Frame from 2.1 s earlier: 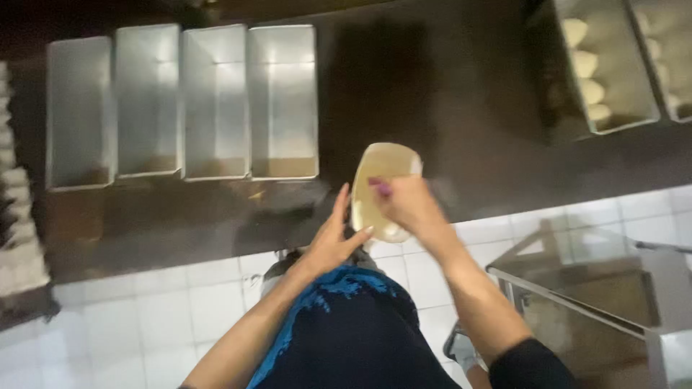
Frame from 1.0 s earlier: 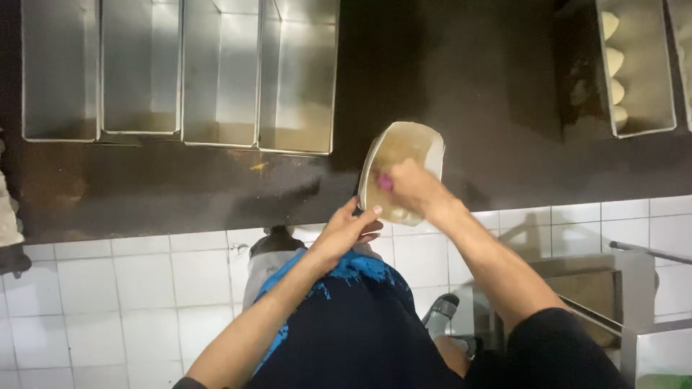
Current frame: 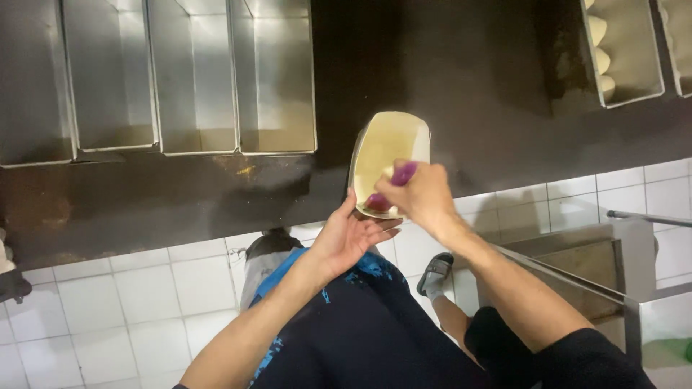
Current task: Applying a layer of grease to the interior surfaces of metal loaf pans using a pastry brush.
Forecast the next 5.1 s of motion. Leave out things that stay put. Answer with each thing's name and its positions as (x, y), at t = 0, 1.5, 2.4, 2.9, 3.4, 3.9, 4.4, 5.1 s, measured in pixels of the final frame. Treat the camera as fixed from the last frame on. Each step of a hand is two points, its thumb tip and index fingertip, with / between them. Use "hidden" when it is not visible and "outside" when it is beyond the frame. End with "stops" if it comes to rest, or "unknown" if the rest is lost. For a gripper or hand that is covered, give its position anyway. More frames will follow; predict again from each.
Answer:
pink-handled pastry brush: (390, 186) (496, 279) (511, 199) (478, 193) (503, 186) (319, 209) (333, 188) (364, 189)
metal loaf pan: (275, 68) hidden (358, 175) (366, 151) (292, 169) (311, 189) (327, 202) (364, 185)
right hand: (384, 178)/(399, 191) (476, 274)/(475, 273) (544, 207)/(526, 200) (509, 206)/(497, 198) (533, 195)/(518, 192) (325, 207)/(326, 199) (326, 197)/(334, 198) (361, 190)/(362, 179)

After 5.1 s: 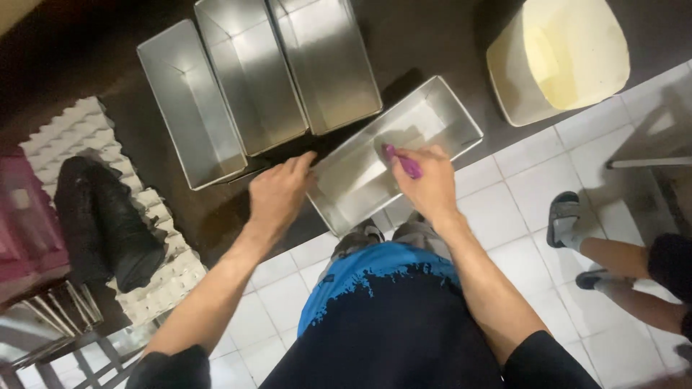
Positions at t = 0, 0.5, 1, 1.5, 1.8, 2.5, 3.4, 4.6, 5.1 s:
pink-handled pastry brush: (400, 160) (394, 173) (396, 174) (432, 155) (447, 148) (450, 155) (411, 157) (368, 192) (455, 150)
metal loaf pan: (391, 157) (384, 154) (384, 154) (384, 154) (384, 154) (384, 154) (382, 172) stops
left hand: (304, 176)/(305, 153) (289, 175)/(270, 151) (192, 206)/(156, 211) (211, 273)/(222, 275) (210, 277)/(213, 281) (212, 314)/(220, 303) (357, 269)/(318, 194) (367, 250)/(316, 192) (365, 249)/(316, 191)
right hand: (396, 161)/(396, 150) (388, 174)/(387, 167) (393, 177)/(390, 166) (432, 160)/(438, 154) (449, 149)/(455, 147) (445, 153)/(449, 144) (408, 175)/(408, 168) (360, 200)/(361, 196) (437, 158)/(440, 155)

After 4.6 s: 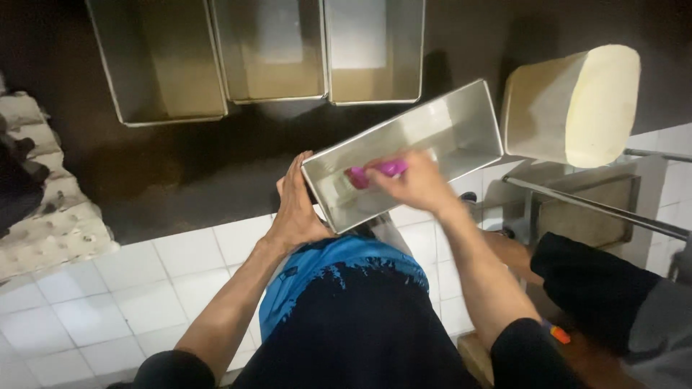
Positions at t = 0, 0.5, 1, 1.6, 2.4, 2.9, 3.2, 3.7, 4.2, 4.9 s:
pink-handled pastry brush: (373, 173) (465, 151) (456, 149) (373, 198) (408, 145) (421, 169) (444, 164) (259, 176) (268, 210) (280, 219)
metal loaf pan: (402, 156) (400, 158) (398, 155) (413, 156) (409, 155) (403, 167) (385, 183) (317, 178) (312, 176) (308, 169)
left hand: (348, 231)/(303, 157) (347, 231)/(303, 156) (347, 231)/(303, 156) (342, 240)/(303, 157) (378, 248)/(370, 115) (372, 254)/(369, 119) (336, 272)/(307, 141) (256, 242)/(204, 161) (256, 241)/(215, 160) (246, 242)/(198, 161)
right hand: (365, 181)/(362, 176) (445, 155)/(447, 151) (436, 153)/(439, 153) (382, 202)/(375, 189) (405, 150)/(402, 139) (412, 174)/(410, 163) (443, 176)/(441, 161) (256, 180)/(252, 173) (269, 205)/(261, 194) (291, 216)/(284, 210)

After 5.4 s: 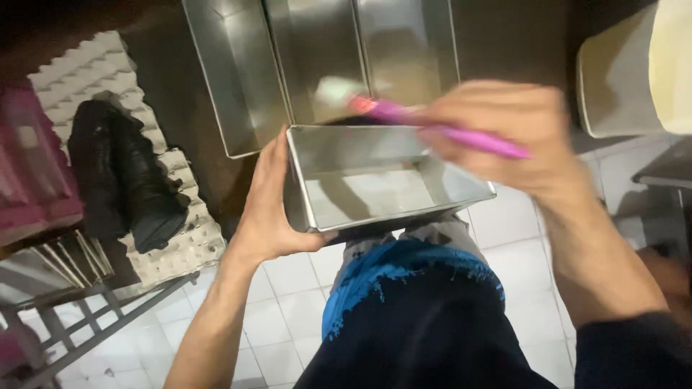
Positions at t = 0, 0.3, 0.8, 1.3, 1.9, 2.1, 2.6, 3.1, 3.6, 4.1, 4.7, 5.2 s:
pink-handled pastry brush: (416, 121) (386, 142) (441, 159) (490, 138) (478, 144) (453, 169) (551, 120) (418, 239) (433, 216) (384, 216) (400, 171) (403, 174)
metal loaf pan: (384, 179) (395, 175) (423, 173) (427, 177) (424, 176) (410, 176) (403, 188) (354, 202) (350, 210) (351, 217) (346, 214) (340, 226)
left hand: (329, 235)/(286, 126) (343, 223)/(295, 114) (374, 234)/(321, 113) (374, 236)/(324, 123) (371, 239)/(320, 120) (363, 239)/(315, 122) (357, 263)/(301, 149) (354, 275)/(331, 245) (329, 277)/(317, 261) (319, 283)/(320, 270) (317, 282)/(313, 271) (310, 289)/(306, 274)
right hand: (417, 146)/(410, 127) (408, 165)/(391, 154) (454, 170)/(439, 154) (481, 158)/(470, 148) (484, 169)/(472, 151) (472, 176)/(460, 163) (553, 139)/(544, 126) (417, 237)/(438, 242) (411, 225)/(430, 234) (389, 218)/(406, 219) (403, 170)/(409, 175) (409, 166)/(422, 169)

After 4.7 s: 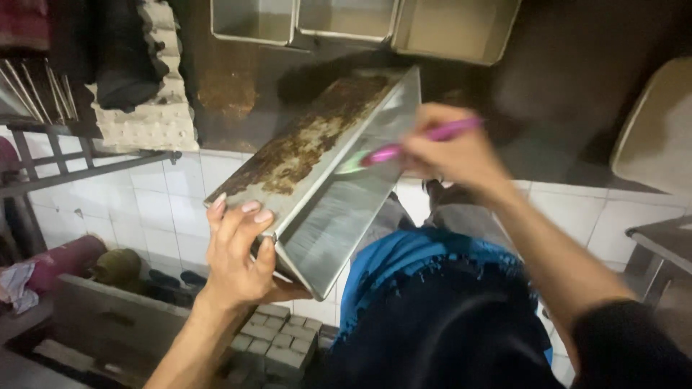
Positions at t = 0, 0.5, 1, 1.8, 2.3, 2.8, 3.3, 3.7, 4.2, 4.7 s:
pink-handled pastry brush: (402, 148) (405, 152) (460, 147) (540, 244) outside (657, 351) outside (614, 91) (440, 149) (368, 154)
metal loaf pan: (322, 180) (311, 192) (318, 204) (346, 223) outside outside outside stops
metal loaf pan: (456, 29) (456, 29) (456, 29) (456, 29) (456, 29) (456, 29) (456, 29) (380, 57) (376, 146) (425, 126)
left hand: (271, 245)/(268, 234) (262, 250)/(260, 235) (304, 295)/(280, 255) (305, 281)/(300, 249) (502, 115)/outside outside (466, 66)/(427, 96) (344, 130)/(342, 103) (340, 174)/(340, 138) (356, 180)/(365, 155)
right hand: (406, 148)/(412, 155) (415, 145)/(428, 153) (446, 136)/(454, 146) (551, 224)/(549, 228) outside outside outside (628, 99)/(623, 78) (429, 149)/(429, 132) (375, 160)/(375, 143)

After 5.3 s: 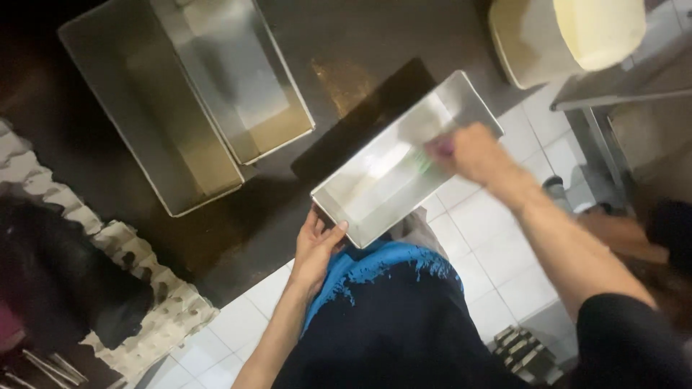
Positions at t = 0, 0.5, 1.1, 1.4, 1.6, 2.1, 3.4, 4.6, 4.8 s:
pink-handled pastry brush: (439, 150) (358, 220) (357, 202) (454, 129) (443, 124) (435, 131) (429, 155) (330, 206) (347, 190)
metal loaf pan: (407, 159) (415, 164) (413, 173) (462, 176) (505, 152) (502, 133) (334, 220) (372, 159) (375, 161)
left hand: (345, 225)/(325, 197) (369, 241)/(334, 187) (370, 249)/(321, 198) (414, 264)/(353, 158) (459, 242)/(421, 114) (459, 238)/(404, 112) (326, 304)/(261, 241) (341, 243)/(282, 190) (339, 244)/(281, 191)
right hand: (430, 155)/(430, 149) (369, 220)/(361, 205) (364, 202)/(355, 194) (455, 130)/(443, 128) (441, 124)/(434, 121) (437, 128)/(433, 127) (445, 148)/(429, 139) (332, 210)/(327, 207) (336, 204)/(342, 204)

